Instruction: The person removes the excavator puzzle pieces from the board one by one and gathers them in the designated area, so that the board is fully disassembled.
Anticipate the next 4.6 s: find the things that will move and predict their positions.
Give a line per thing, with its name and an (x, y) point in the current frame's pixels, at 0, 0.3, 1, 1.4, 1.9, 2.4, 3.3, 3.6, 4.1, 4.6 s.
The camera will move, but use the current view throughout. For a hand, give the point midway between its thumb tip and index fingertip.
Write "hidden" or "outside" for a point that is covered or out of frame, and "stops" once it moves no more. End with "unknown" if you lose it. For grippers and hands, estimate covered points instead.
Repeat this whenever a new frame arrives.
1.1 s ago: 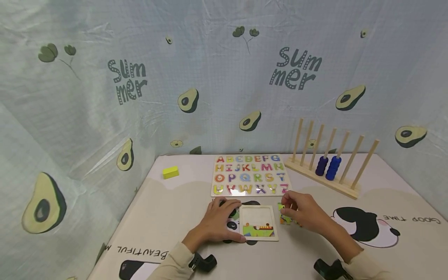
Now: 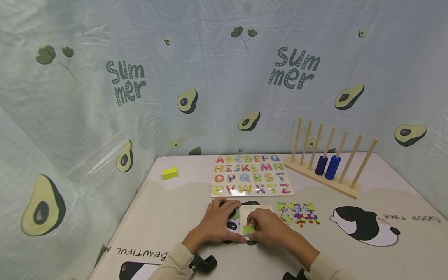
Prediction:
green and blue corner puzzle piece: (248, 230) (248, 230) (248, 229) (248, 230) (259, 226) (281, 223) (287, 231) stops
right hand: (245, 231) (244, 231) (243, 229) (244, 224) (256, 219) (276, 218) (284, 225) (284, 226) (277, 223) (257, 228)

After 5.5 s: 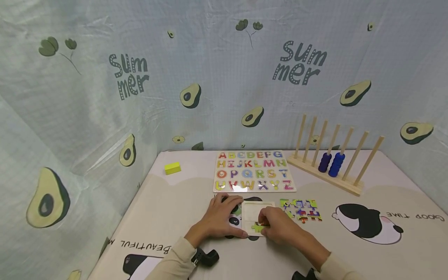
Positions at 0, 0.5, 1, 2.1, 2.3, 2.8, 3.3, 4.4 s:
green and orange edge puzzle piece: (258, 227) (258, 227) (268, 221) (301, 225) (304, 227) stops
right hand: (257, 229) (257, 226) (266, 217) (299, 221) (302, 223) (305, 227) (300, 225) (264, 227)

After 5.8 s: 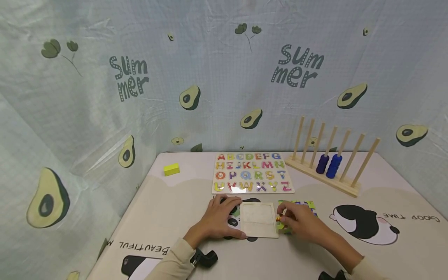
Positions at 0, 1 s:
green and red corner puzzle piece: (281, 223) (318, 228)
right hand: (275, 217) (312, 222)

